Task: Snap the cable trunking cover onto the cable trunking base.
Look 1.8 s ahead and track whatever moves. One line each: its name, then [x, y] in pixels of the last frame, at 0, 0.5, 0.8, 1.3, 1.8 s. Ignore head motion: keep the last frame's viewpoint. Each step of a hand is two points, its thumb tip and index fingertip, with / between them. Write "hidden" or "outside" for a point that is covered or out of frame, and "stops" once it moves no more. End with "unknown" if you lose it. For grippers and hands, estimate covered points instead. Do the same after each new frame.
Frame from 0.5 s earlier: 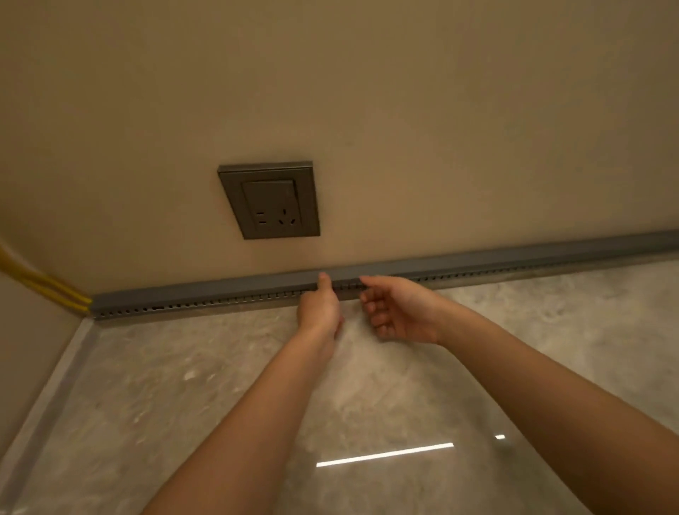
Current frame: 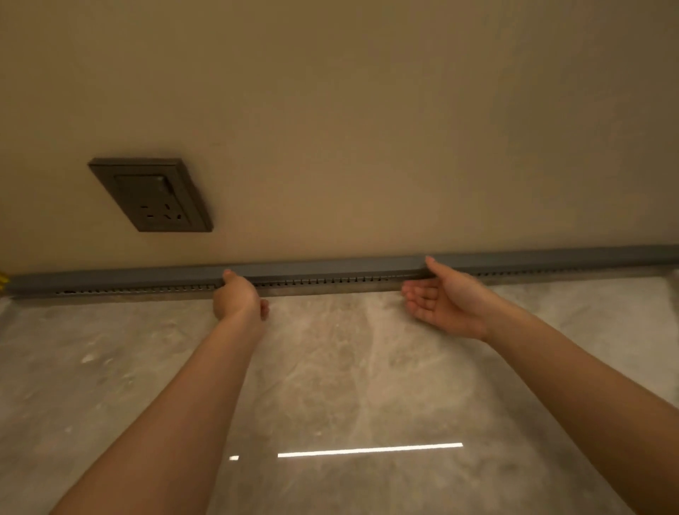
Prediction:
long gray cable trunking cover: [339, 267] [382, 265] [396, 265] [392, 265] [398, 265]
left hand: [225, 269]/[239, 284] [411, 263]/[431, 290] [408, 265]/[415, 278] [405, 261]/[414, 285] [417, 265]/[436, 292]
right hand: [418, 261]/[402, 285] [426, 268]/[419, 282] [514, 260]/[501, 279] [588, 255]/[568, 271] [555, 273]/[534, 285]

